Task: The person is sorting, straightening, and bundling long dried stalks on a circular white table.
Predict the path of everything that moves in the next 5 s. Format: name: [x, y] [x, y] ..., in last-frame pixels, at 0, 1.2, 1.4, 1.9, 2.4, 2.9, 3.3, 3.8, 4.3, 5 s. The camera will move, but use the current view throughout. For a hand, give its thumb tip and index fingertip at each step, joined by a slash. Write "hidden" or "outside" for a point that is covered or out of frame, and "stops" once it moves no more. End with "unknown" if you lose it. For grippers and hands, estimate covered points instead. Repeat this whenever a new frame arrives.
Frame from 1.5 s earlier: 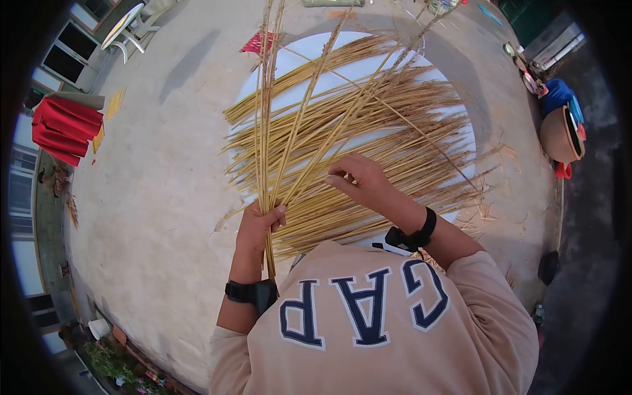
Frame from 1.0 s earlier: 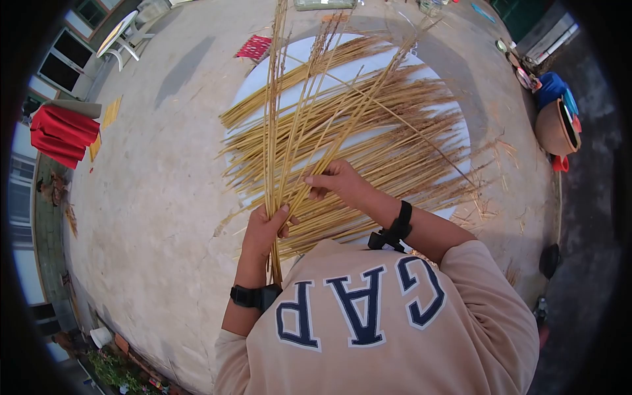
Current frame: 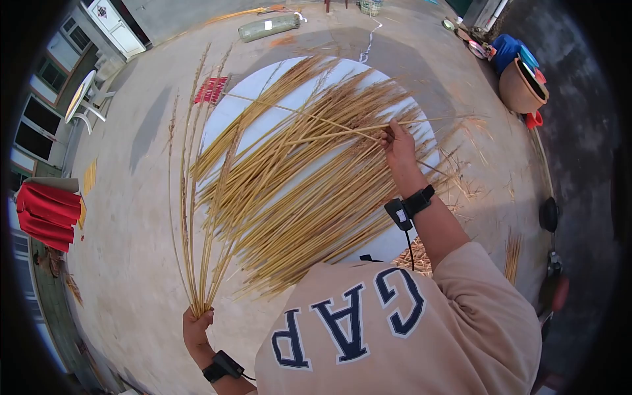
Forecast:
fanned bunch of dried stalks: [202, 222] [159, 220] [156, 200] [165, 180] [219, 204] [239, 215] [216, 225] [161, 247] [156, 282] [173, 277]
long single dried stalk: [321, 119] [358, 124] [371, 127] [421, 151] [395, 165] hidden hidden hidden hidden hidden
left hand: [211, 312]/[210, 307] [215, 315]/[216, 315] [213, 305]/[216, 307] [215, 290]/[218, 292] [240, 282]/[240, 284] [243, 270]/[236, 274] [235, 281]/[233, 280] [212, 296]/[215, 298] [212, 321]/[216, 322] [220, 319]/[222, 319]
right hand: [392, 121]/[389, 127] [387, 142]/[386, 138] [404, 145]/[402, 140] [409, 152]/[406, 149] [386, 165]/[381, 163] [328, 195]/[316, 181] [339, 201]/[329, 198] [313, 208]/[303, 205] [284, 202]/[279, 202] [276, 209]/[271, 208]

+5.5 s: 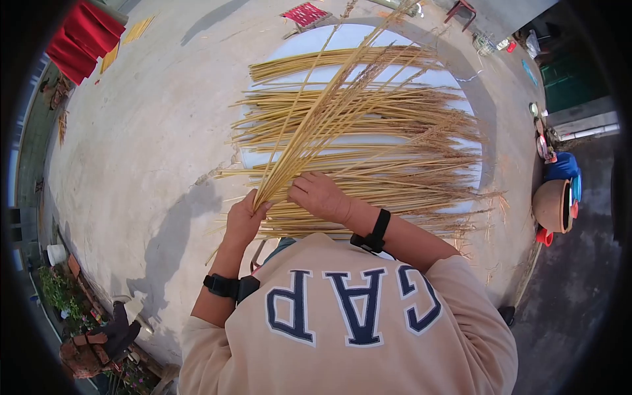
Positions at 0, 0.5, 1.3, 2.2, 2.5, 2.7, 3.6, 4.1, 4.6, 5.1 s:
fanned bunch of dried stalks: [304, 133] [171, 146] [173, 148] [182, 154] [185, 149] [192, 140] [317, 132] [182, 121] [201, 123] [209, 125]
thin dried stalk: hidden hidden [347, 163] [347, 163] [347, 163] [348, 162] [346, 143] hidden hidden hidden
left hand: [268, 203]/[265, 199] [198, 224]/[192, 224] [202, 223]/[197, 227] [208, 228]/[203, 231] [211, 227]/[204, 228] [211, 222]/[209, 224] [256, 205]/[253, 205] [197, 211]/[197, 213] [206, 213]/[205, 215] [211, 213]/[211, 215]
right hand: [300, 197]/[296, 192] [338, 176]/[335, 171] [332, 192]/[323, 188] [316, 183]/[311, 177] [317, 179]/[313, 173] [319, 177]/[314, 170] [304, 196]/[302, 190] [365, 184]/[363, 177] [367, 169]/[367, 164] [367, 167]/[365, 160]

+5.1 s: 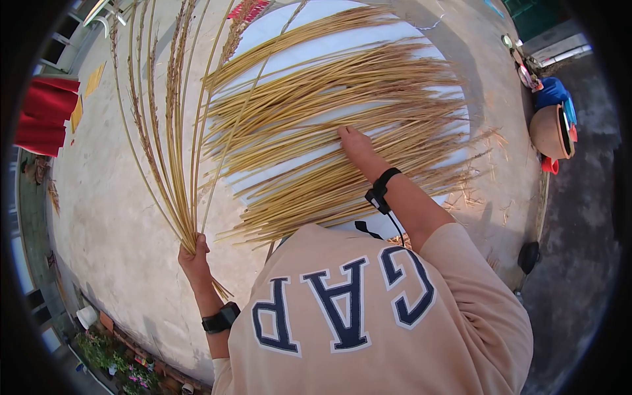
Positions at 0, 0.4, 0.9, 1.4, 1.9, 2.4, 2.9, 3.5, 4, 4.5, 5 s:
fanned bunch of dried stalks: [173, 153] [177, 153] [194, 151] [223, 128] [294, 129] [271, 131] [278, 139] [152, 153] [147, 155] [147, 154] [153, 135]
brownish dried stalk: hidden hidden [340, 149] [324, 162] [343, 148] [333, 140] [328, 135] hidden hidden hidden hidden
left hand: [201, 235]/[201, 237] [203, 235]/[203, 237] [211, 235]/[208, 234] [222, 211]/[218, 210] [261, 210]/[257, 207] [258, 215]/[258, 206] [258, 225]/[259, 217] [203, 234]/[199, 233] [200, 232]/[194, 232] [195, 225]/[190, 226] [195, 212]/[191, 212]
right hand: [345, 142]/[340, 136] [342, 143]/[338, 137] [345, 147]/[338, 140] [315, 173]/[306, 171] [292, 193]/[293, 189] [298, 183]/[302, 183] [320, 147]/[318, 152] [342, 156]/[339, 152] [345, 145]/[338, 138] [338, 158]/[334, 154] [336, 156]/[331, 152]

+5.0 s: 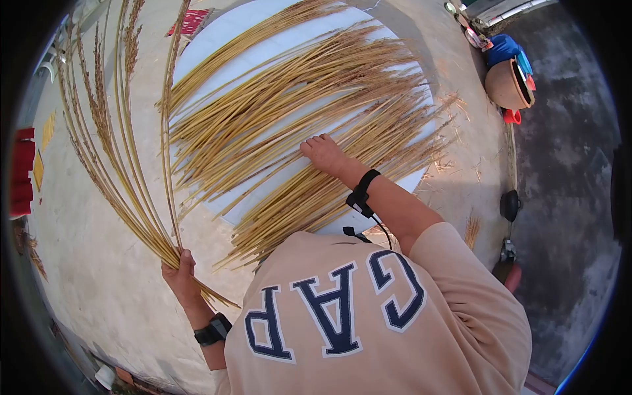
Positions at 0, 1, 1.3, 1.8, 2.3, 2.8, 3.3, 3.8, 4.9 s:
fanned bunch of dried stalks: [120, 178] [136, 191] [136, 179] [136, 174] [253, 145] [131, 181] [114, 204] [130, 194] [145, 170]
slender dried stalk: [301, 154] [319, 139] [317, 142] [310, 145] [300, 143] hidden hidden hidden hidden
left hand: [186, 249]/[181, 251] [230, 284]/[219, 288] [220, 267]/[211, 270] [194, 251]/[192, 251] [219, 228]/[212, 224] [171, 262]/[169, 260] [167, 268]/[164, 265] [170, 260]/[168, 260] [175, 245]/[172, 242]
right hand: [311, 155]/[305, 152] [337, 137]/[330, 129] [335, 137]/[330, 129] [337, 138]/[328, 129] [290, 175]/[284, 169] [305, 134]/[293, 116] [314, 155]/[304, 146] [308, 163]/[293, 154] [297, 138]/[290, 132]

